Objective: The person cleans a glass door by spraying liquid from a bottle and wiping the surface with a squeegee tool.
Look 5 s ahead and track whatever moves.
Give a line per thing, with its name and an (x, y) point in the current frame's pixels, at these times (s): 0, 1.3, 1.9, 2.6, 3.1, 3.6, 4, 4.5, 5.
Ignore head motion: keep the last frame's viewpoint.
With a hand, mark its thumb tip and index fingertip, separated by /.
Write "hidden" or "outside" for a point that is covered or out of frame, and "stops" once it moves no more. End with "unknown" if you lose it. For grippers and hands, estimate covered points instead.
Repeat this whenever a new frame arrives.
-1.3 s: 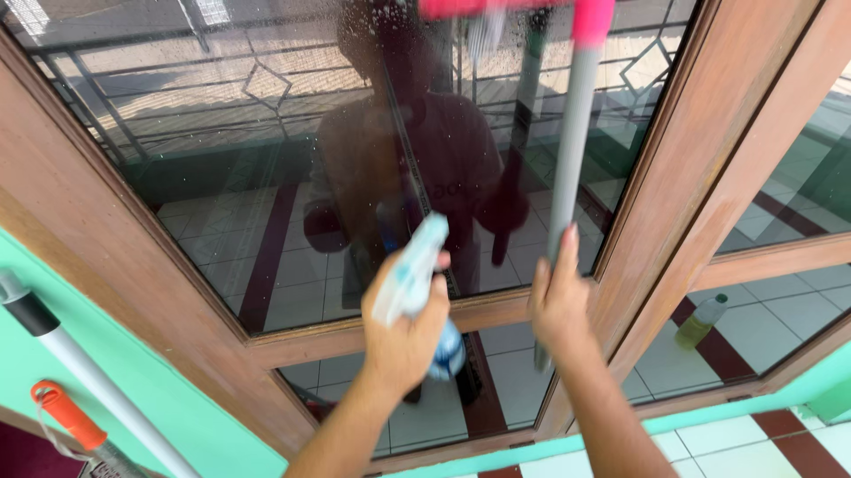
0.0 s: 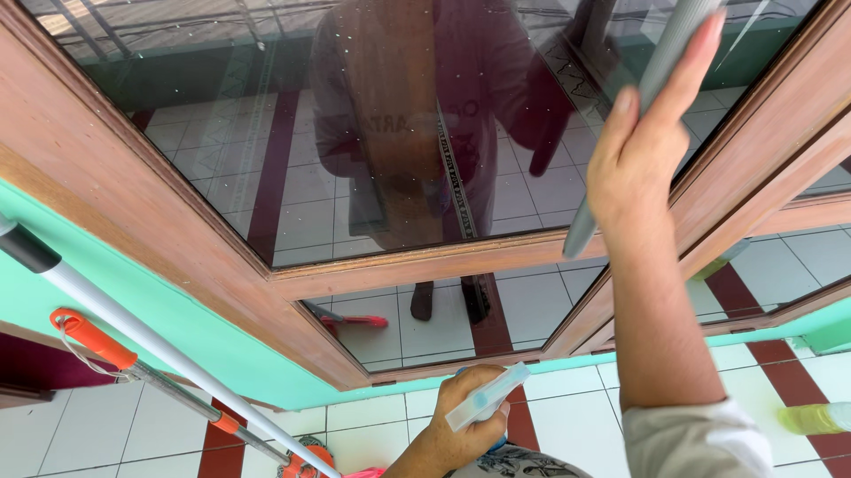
blue spray bottle with translucent trigger head: (487, 409) (453, 415) (456, 422) (457, 332) (415, 337) (431, 393) (443, 399) (454, 410) (457, 405)
pink squeegee with gray handle: (685, 27) (587, 167) outside outside (526, 98) (528, 134) (539, 131) (492, 291) (457, 190)
left hand: (506, 408)/(510, 380) (464, 408)/(470, 375) (465, 421)/(471, 386) (478, 326)/(477, 288) (435, 324)/(433, 279) (448, 388)/(454, 350) (460, 395)/(465, 362) (471, 409)/(472, 383) (475, 406)/(476, 378)
right hand: (628, 122)/(706, 67) (533, 295)/(565, 267) (619, 92)/(697, 37) outside (498, 249)/(531, 212) (501, 278)/(530, 243) (503, 283)/(534, 249) (482, 382)/(489, 364) (453, 298)/(469, 266)

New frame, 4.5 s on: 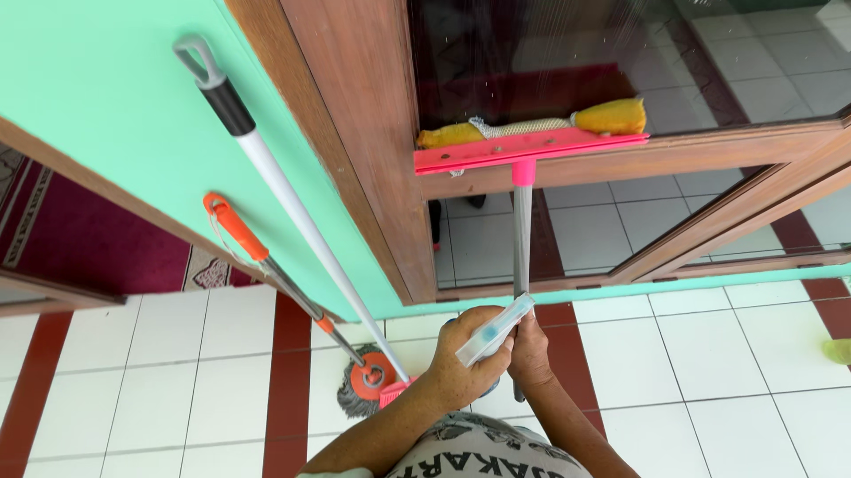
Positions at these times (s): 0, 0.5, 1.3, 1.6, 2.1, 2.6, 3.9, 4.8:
blue spray bottle with translucent trigger head: (491, 341) (493, 336) (498, 330) (501, 338) (506, 344) (479, 344) (476, 341) (586, 329)
pink squeegee with gray handle: (523, 226) (494, 111) (542, 114) (543, 193) (663, 64) (673, 126) outside hidden
left hand: (509, 341)/(510, 316) (512, 338)/(513, 311) (514, 333)/(517, 307) (518, 338)/(520, 311) (522, 344)/(529, 317) (496, 346)/(503, 318) (491, 344)/(495, 310) (605, 326)/(605, 300)
right hand: (510, 316)/(517, 298) (485, 231)/(505, 197) (523, 219)/(549, 185) (534, 280)/(551, 250) (602, 199)/(647, 164) (609, 257)/(651, 224) unknown

